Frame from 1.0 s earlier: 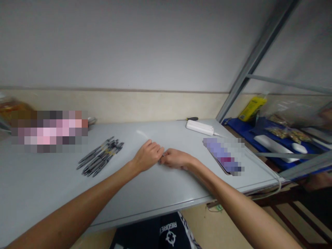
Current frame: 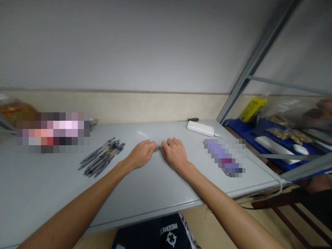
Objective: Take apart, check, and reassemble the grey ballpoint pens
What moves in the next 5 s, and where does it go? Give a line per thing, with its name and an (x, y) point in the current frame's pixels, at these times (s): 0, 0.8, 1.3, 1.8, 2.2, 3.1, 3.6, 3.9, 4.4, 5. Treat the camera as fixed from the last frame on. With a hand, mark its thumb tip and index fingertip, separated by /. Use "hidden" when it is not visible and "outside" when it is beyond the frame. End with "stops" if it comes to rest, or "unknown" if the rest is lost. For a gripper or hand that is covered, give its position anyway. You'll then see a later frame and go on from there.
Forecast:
grey ballpoint pen: (160, 147) (161, 144) (162, 143) (163, 142) (161, 141) (156, 137) (162, 143) (161, 144) (162, 141) (161, 139)
left hand: (157, 145)/(156, 151) (155, 145)/(151, 145) (154, 143)/(151, 144) (151, 136)/(147, 145) (149, 135)/(146, 142) (146, 134)/(142, 139) (152, 138)/(149, 142) (154, 142)/(151, 141) (153, 142)/(151, 140) (151, 140)/(149, 140)
right hand: (163, 147)/(164, 147) (163, 147)/(164, 144) (167, 144)/(166, 143) (169, 144)/(167, 142) (170, 143)/(168, 141) (173, 139)/(171, 137) (168, 144)/(165, 142) (167, 143)/(166, 141) (171, 137)/(168, 137) (170, 140)/(170, 136)

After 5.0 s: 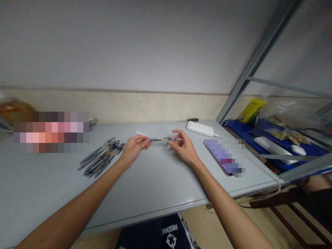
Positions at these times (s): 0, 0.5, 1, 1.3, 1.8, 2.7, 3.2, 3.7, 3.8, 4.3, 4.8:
grey ballpoint pen: (161, 140) (162, 141) (162, 145) (163, 142) (162, 145) (187, 142) (184, 141) (182, 140) (183, 143) stops
left hand: (151, 140)/(149, 140) (151, 140)/(149, 141) (154, 145)/(150, 145) (154, 143)/(152, 144) (153, 144)/(154, 146) (163, 156)/(164, 140) (159, 150)/(159, 143) (159, 152)/(160, 146) (159, 152)/(159, 147) (158, 152)/(159, 148) (157, 150)/(157, 150)
right hand: (170, 140)/(170, 137) (171, 141)/(170, 135) (171, 140)/(170, 140) (171, 139)/(170, 138) (167, 145)/(168, 147) (187, 128)/(183, 130) (185, 119)/(187, 131) (184, 117)/(187, 131) (183, 119)/(187, 132) (181, 123)/(184, 135) (180, 126)/(181, 135)

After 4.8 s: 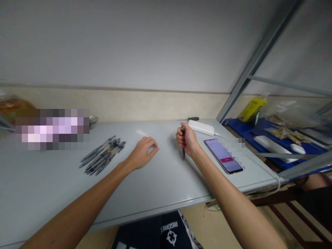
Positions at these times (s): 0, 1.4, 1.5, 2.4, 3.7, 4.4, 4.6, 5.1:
grey ballpoint pen: (183, 143) (204, 150) (204, 150) (209, 151) stops
grey ballpoint pen: hidden hidden hidden hidden (154, 141) (164, 143) (163, 144) (166, 151)
left hand: (158, 148)/(157, 148) (125, 141)/(131, 139) (125, 141)/(131, 138) (123, 140)/(130, 138) (153, 141)/(154, 145) (162, 149)/(163, 144) (159, 147)/(161, 143) (162, 153)/(167, 149)
right hand: (180, 125)/(181, 133) (196, 142)/(197, 140) (197, 142)/(197, 140) (186, 149)/(186, 146) (159, 153)/(158, 140) (164, 140)/(168, 142) (166, 143)/(171, 145) (165, 155)/(171, 160)

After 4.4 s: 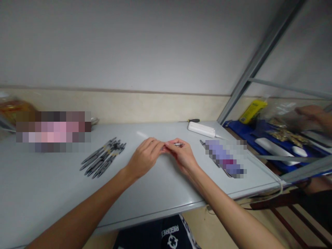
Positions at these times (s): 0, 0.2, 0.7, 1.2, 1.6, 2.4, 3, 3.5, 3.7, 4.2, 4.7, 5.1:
grey ballpoint pen: (165, 145) (164, 146) (167, 153) (165, 169) (166, 150) (163, 145) (163, 143) (164, 142) (164, 142) (162, 141) (160, 138) (160, 137)
left hand: (163, 151)/(164, 146) (160, 149)/(162, 145) (163, 155)/(169, 151) (162, 156)/(159, 164) (164, 154)/(163, 150) (155, 141)/(153, 144) (153, 138)/(150, 142) (154, 140)/(152, 141) (154, 139)/(151, 143) (150, 135)/(146, 144) (144, 133)/(141, 141) (144, 134)/(141, 140)
right hand: (165, 142)/(169, 144) (167, 145)/(172, 147) (166, 157)/(172, 162) (160, 173)/(167, 177) (168, 151)/(170, 151) (169, 147)/(170, 147) (175, 141)/(174, 143) (175, 141)/(173, 147) (173, 144)/(173, 142) (174, 145)/(176, 142) (183, 139)/(183, 135) (182, 139)/(184, 135)

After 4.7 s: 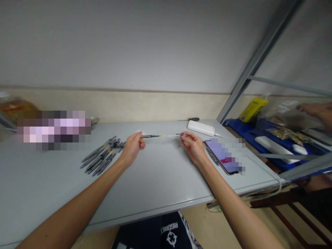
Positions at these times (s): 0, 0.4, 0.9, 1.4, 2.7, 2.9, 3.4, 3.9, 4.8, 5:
grey ballpoint pen: (159, 136) (159, 136) (159, 137) (162, 139) (164, 139) (165, 141) (165, 141) (165, 141) stops
left hand: (143, 132)/(140, 139) (143, 133)/(140, 139) (144, 133)/(141, 140) (147, 135)/(145, 143) (153, 140)/(148, 142) (153, 141)/(149, 142) (153, 141)/(149, 140) (153, 141)/(149, 140) (155, 144)/(151, 143) (156, 143)/(154, 144)
right hand: (181, 137)/(182, 134) (181, 138)/(183, 134) (180, 139)/(182, 135) (175, 141)/(177, 138) (175, 139)/(174, 138) (176, 139)/(176, 147) (173, 142)/(173, 140) (172, 143)/(172, 142) (174, 141)/(176, 151) (175, 140)/(179, 150)

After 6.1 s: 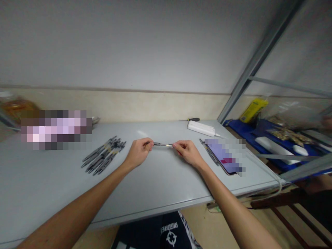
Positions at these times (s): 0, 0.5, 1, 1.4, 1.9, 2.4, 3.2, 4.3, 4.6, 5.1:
grey ballpoint pen: (163, 145) (163, 144) (165, 144) (169, 146) (170, 145) (183, 141) (187, 141) (184, 147) (184, 147) (197, 151)
left hand: (153, 144)/(154, 148) (153, 144)/(156, 147) (156, 144)/(158, 148) (164, 150)/(164, 156) (163, 148)/(161, 155) (157, 145)/(162, 152) (156, 144)/(158, 152) (156, 144)/(156, 149) (153, 143)/(153, 145) (155, 145)/(154, 147)
right hand: (172, 144)/(174, 152) (174, 143)/(173, 150) (177, 139)/(177, 146) (180, 136)/(179, 141) (179, 137)/(178, 140) (188, 121)/(186, 127) (189, 119)/(191, 129) (178, 132)/(180, 132) (180, 142)/(177, 142) (189, 142)/(190, 143)

